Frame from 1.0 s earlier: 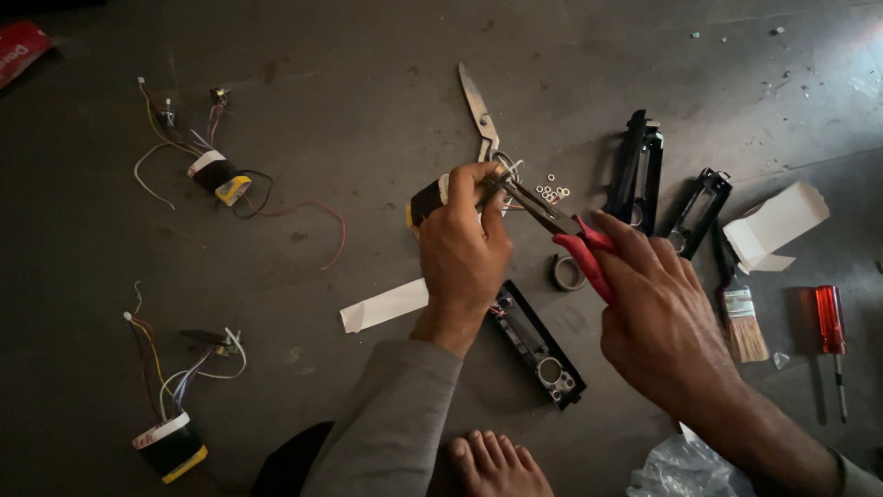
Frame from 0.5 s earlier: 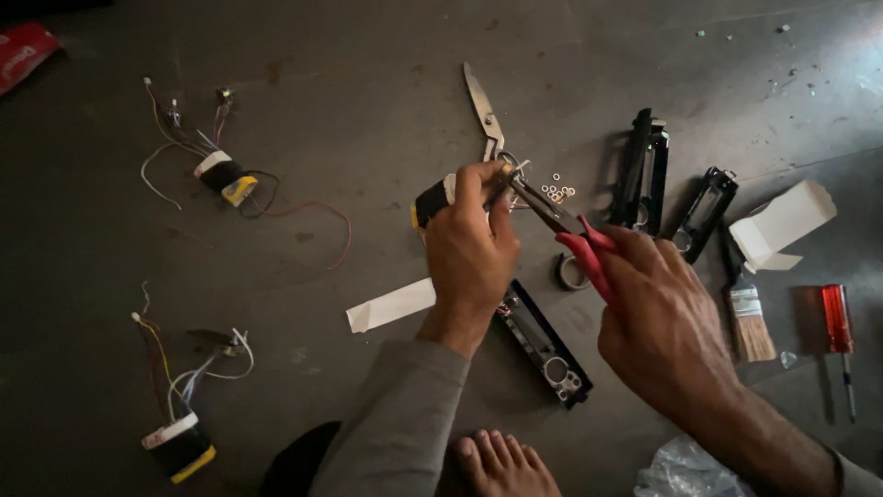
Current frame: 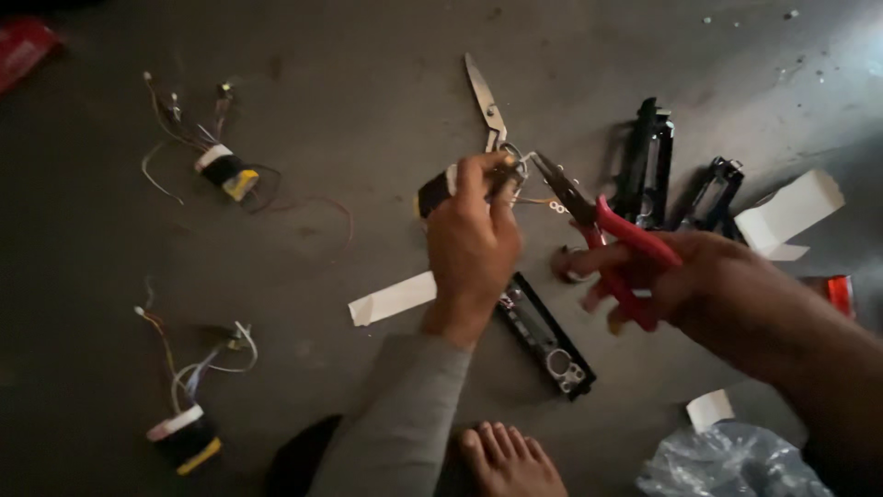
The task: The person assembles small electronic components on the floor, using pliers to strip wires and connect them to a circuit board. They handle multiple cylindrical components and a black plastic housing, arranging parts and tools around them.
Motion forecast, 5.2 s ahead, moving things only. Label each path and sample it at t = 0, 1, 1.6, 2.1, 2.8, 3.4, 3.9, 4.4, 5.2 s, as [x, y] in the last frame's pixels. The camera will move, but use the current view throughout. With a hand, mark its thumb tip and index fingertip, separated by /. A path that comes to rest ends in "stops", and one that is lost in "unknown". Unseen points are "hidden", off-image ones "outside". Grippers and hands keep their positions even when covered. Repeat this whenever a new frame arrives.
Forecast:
red-handled needle-nose pliers: [596, 221] [581, 213] [583, 219] [583, 226] [577, 219] [581, 227] [585, 231] [582, 232] [620, 209]
taped battery pack with wired circuit board: [455, 186] [456, 188] [453, 188] [453, 185] [452, 185] [453, 185] [455, 183] [455, 183] [499, 203]
left hand: [509, 181]/[500, 158] [511, 179]/[498, 157] [513, 180]/[503, 158] [512, 178]/[501, 153] [510, 178]/[500, 158] [509, 178]/[501, 157] [510, 175]/[499, 154] [508, 181]/[495, 157] [513, 202]/[514, 186]
right hand: [652, 311]/[593, 260] [622, 267]/[611, 224] [618, 267]/[609, 230] [630, 306]/[581, 261] [629, 275]/[600, 236] [637, 314]/[583, 270] [640, 314]/[576, 255] [631, 309]/[572, 259] [651, 232]/[633, 194]

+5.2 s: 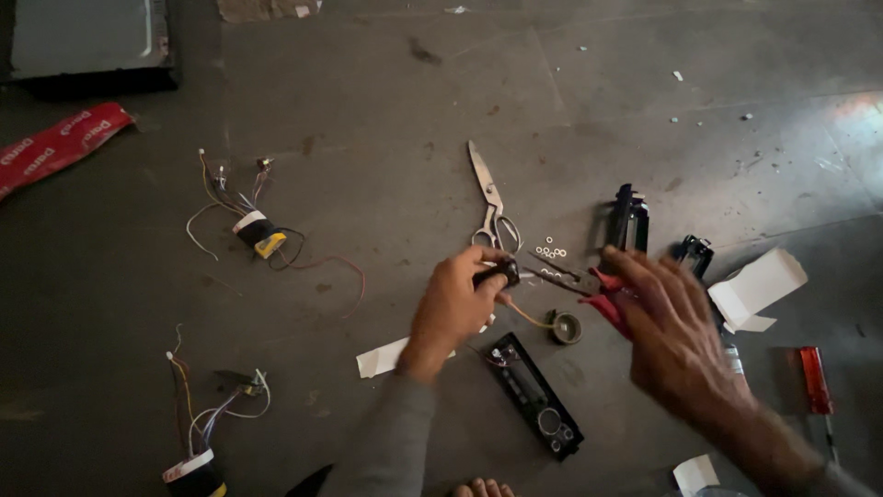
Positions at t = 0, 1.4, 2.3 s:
red-handled needle-nose pliers: [593, 290] [567, 280] [560, 278]
taped battery pack with wired circuit board: [491, 277] [484, 309] [480, 301]
left hand: [503, 277]/[505, 263] [490, 310]/[495, 295] [488, 296]/[494, 286]
right hand: [621, 311]/[603, 278] [613, 272]/[575, 256] [592, 275]/[564, 258]

